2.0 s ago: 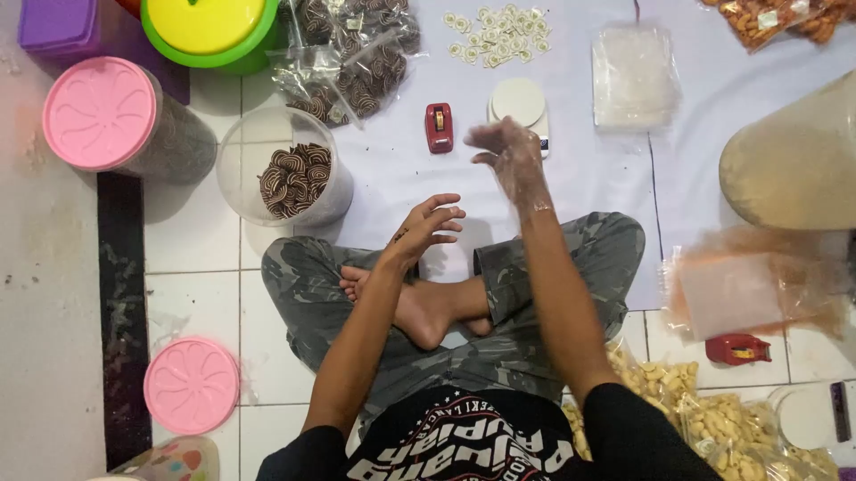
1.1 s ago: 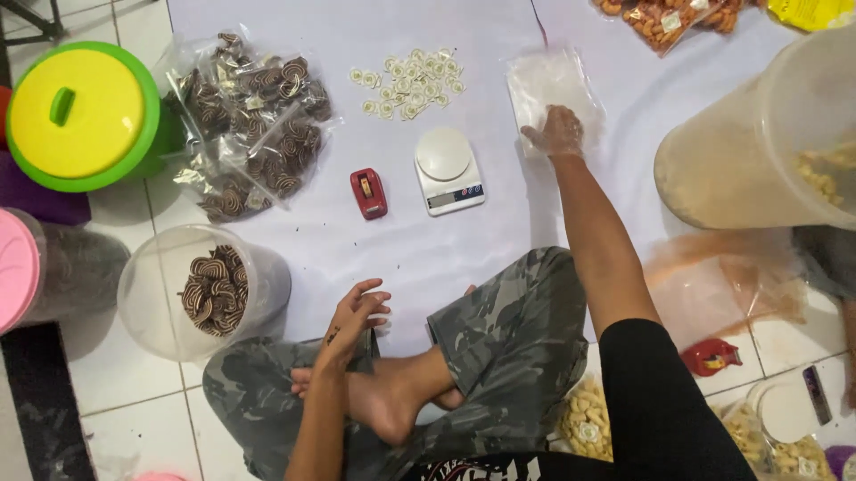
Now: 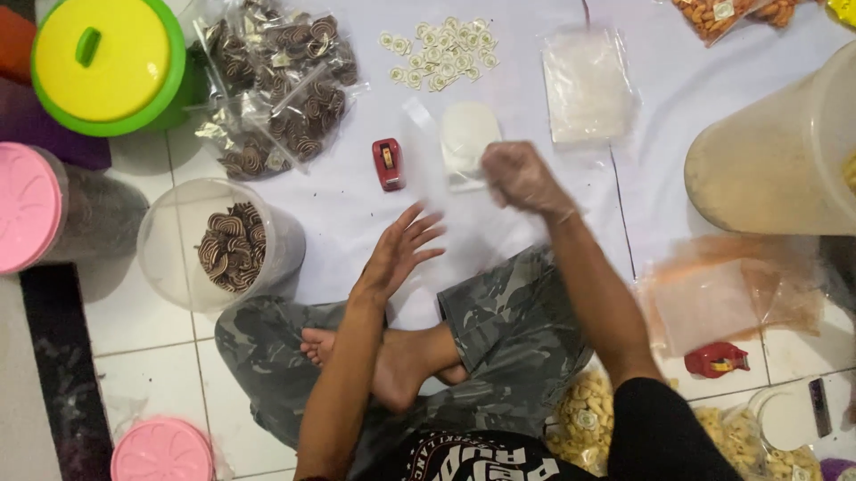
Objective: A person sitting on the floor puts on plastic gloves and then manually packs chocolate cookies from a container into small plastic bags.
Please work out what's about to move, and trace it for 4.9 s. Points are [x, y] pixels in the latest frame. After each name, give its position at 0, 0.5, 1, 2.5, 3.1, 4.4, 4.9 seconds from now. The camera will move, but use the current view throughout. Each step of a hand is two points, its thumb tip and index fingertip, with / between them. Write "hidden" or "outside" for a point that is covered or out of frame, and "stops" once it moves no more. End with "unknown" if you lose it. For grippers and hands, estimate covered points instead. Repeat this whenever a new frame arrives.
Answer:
small clear plastic bag: [448, 144] [360, 190] [392, 213] [392, 242] [397, 238] [398, 207] [399, 219]
small white and yellow label: hidden hidden hidden hidden hidden [453, 32] [412, 189]
left hand: [394, 223]/[422, 203] [360, 209]/[357, 207] [360, 216]/[361, 205] [357, 238]/[361, 234] [368, 220]/[364, 206] [389, 206]/[377, 183] [380, 208]/[368, 186]
right hand: [488, 157]/[488, 177] [440, 226]/[426, 208] [430, 235]/[423, 227] [428, 228]/[422, 201] [458, 92]/[458, 80] [449, 25]/[455, 41] [405, 196]/[394, 177]

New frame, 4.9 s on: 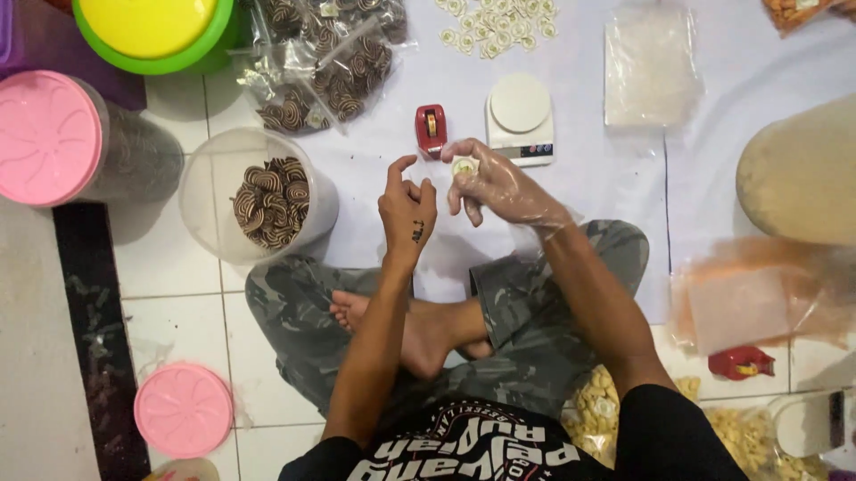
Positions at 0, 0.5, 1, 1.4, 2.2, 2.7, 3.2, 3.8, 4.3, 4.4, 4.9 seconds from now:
small clear plastic bag: [444, 198] [445, 211] [452, 219] [456, 210] [437, 202] [403, 211] [395, 218] [407, 197] [418, 189] [421, 188] [431, 189]
small white and yellow label: [465, 168] [449, 203] [459, 194] [467, 197] [443, 188] [426, 181] [389, 188] [390, 200] [398, 195] [399, 197] hidden
left hand: [423, 185]/[414, 161] [429, 195]/[421, 169] [431, 200]/[427, 169] [438, 210]/[432, 173] [406, 224]/[394, 188] [406, 220]/[394, 204] [379, 228]/[381, 224] [400, 215]/[399, 204] [423, 211]/[416, 190] [422, 209]/[412, 189] [429, 253]/[394, 265]
right hand: [459, 175]/[446, 154] [452, 213]/[448, 212] [462, 200]/[466, 201] [465, 206]/[467, 202] [479, 177]/[449, 175] [421, 215]/[411, 235] [409, 231]/[400, 208] [251, 209]/[248, 154] [273, 217]/[257, 176] [268, 218]/[253, 184] [286, 220]/[259, 192]

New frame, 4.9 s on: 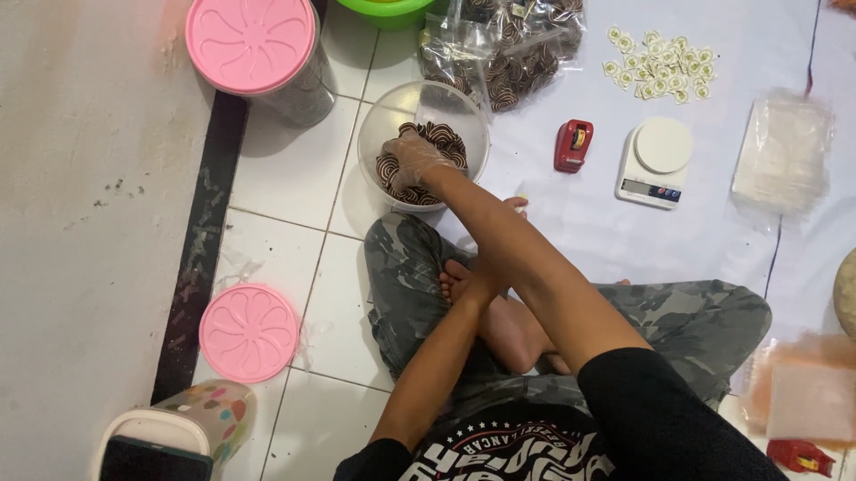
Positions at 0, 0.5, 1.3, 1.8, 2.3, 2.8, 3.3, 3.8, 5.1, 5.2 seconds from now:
small clear plastic bag: [532, 207] [464, 265] [416, 142] [407, 140] [349, 126] [347, 126] [352, 120] [351, 120] [396, 134] [395, 135]
handful of striped chocolate cookies: [405, 163] [430, 124] [442, 137] [410, 122] [362, 155] [363, 149] [369, 144] [369, 146] [387, 146] [387, 146]
handful of striped chocolate cookies: hidden hidden hidden hidden hidden hidden hidden [402, 175] [429, 119] [434, 113]
left hand: [511, 267]/[465, 266] [431, 251]/[447, 240] [417, 152]/[406, 128] [397, 149]/[386, 124] [307, 119]/[304, 98] [300, 112]/[301, 90] [306, 108]/[308, 85] [310, 109]/[313, 89] [370, 150]/[366, 129] [375, 147]/[370, 127]
right hand: [398, 188]/[380, 153] [422, 141]/[410, 123] [418, 104]/[411, 97] [402, 88]/[402, 102] [427, 117]/[411, 110] [414, 197]/[377, 150] [386, 187]/[392, 165] [395, 195]/[401, 195] [433, 148]/[416, 127] [441, 137]/[426, 117]

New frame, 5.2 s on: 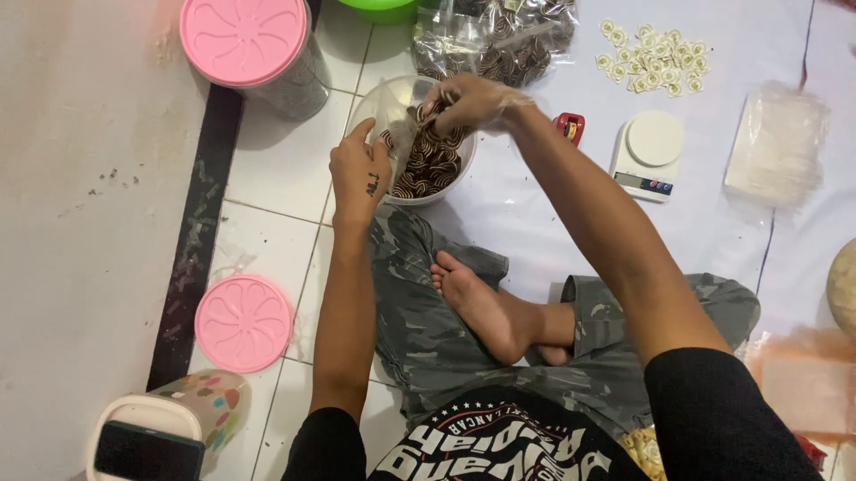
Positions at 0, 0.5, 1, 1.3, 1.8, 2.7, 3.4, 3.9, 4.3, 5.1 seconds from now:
small clear plastic bag: [396, 131] [402, 138] [400, 135] [389, 136] [362, 138] [371, 134] [578, 125] [688, 163] [820, 173] [774, 175]
handful of striped chocolate cookies: [388, 142] [386, 142] [385, 143] [384, 144] [369, 151] [367, 136] [572, 135] [668, 168] [813, 173] [765, 177]
handful of striped chocolate cookies: [433, 110] [422, 119] [402, 124] [391, 140] [374, 144] [369, 127] [582, 126] [681, 165] [825, 171] [776, 176]
left hand: [376, 143]/[371, 124] [384, 146]/[378, 125] [381, 150]/[378, 132] [363, 144]/[358, 128] [316, 151]/[325, 149] [327, 125]/[329, 116] [543, 120]/[551, 76] [725, 130]/[724, 92] [605, 228]/[632, 194] [596, 224]/[616, 196]
right hand: [441, 133]/[426, 114] [423, 124]/[411, 107] [389, 129]/[387, 119] [397, 103]/[386, 92] [404, 135]/[391, 123] [408, 148]/[387, 138] [639, 112]/[630, 83] [734, 160]/[731, 178] outside [846, 174]/[821, 184]

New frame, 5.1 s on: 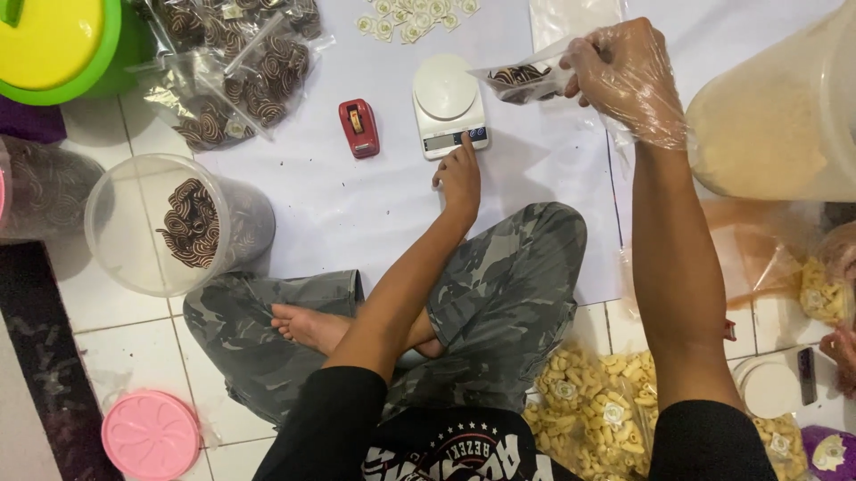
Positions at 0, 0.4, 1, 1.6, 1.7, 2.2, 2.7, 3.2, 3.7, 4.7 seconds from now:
small clear plastic bag: [526, 77] [508, 82] [450, 25] [436, 27] [453, 56] [452, 70] [452, 70] [460, 71] [431, 149] [399, 177]
handful of striped chocolate cookies: [515, 84] [499, 88] [438, 32] [425, 38] [443, 57] [437, 65] [437, 65] [443, 68] [420, 159] [382, 209]
handful of striped chocolate cookies: [524, 79] [508, 82] [447, 27] [433, 33] [449, 49] [443, 53] [443, 53] [449, 56] [419, 148] [390, 204]
left hand: [460, 168]/[463, 132] [450, 199]/[450, 163] [360, 200]/[368, 213] [384, 225]/[382, 211] [385, 226]/[382, 211] [389, 223]/[379, 210] [387, 225]/[378, 212] [386, 226]/[381, 214] [377, 186]/[394, 191] [370, 225]/[401, 184]
right hand: [580, 50]/[568, 68] [554, 51]/[547, 71] outside/[493, 17] [469, 0]/[467, 18] [489, 26]/[495, 47] [499, 107]/[522, 66] [507, 104]/[533, 62] [514, 81]/[514, 85] [452, 110]/[448, 120] [418, 140]/[395, 118]

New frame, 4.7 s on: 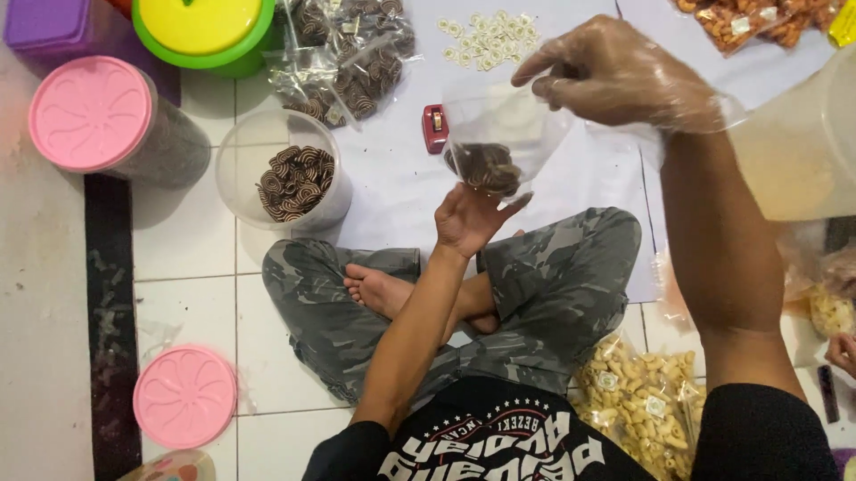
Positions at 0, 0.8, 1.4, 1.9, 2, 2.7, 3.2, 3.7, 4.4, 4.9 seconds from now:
small clear plastic bag: [502, 140] [511, 119] [528, 136] [520, 136] [524, 136] [473, 128] [443, 149] [429, 135] [440, 147] [456, 156]
handful of striped chocolate cookies: [481, 167] [463, 155] [484, 155] [486, 163] [482, 167] [455, 178] [440, 191] [455, 177] [450, 198] [447, 199]
handful of striped chocolate cookies: [490, 163] [471, 148] [489, 141] [494, 150] [490, 155] [472, 178] [460, 185] [470, 173] [468, 192] [464, 196]
left hand: [460, 188]/[489, 158] [469, 169]/[462, 134] [465, 185]/[485, 131] [469, 180]/[459, 121] [467, 178]/[468, 128] [457, 206]/[458, 147] [459, 210]/[449, 174] [375, 214]/[380, 154] [455, 159]/[413, 111] [433, 141]/[441, 135]
right hand: [546, 92]/[525, 80] [558, 61]/[545, 39] [611, 117]/[612, 114] [609, 83]/[600, 48] [607, 87]/[605, 56] [557, 131]/[552, 84] [468, 145]/[479, 119] [499, 134]/[494, 138] [504, 139]/[499, 142] [505, 127]/[493, 131]

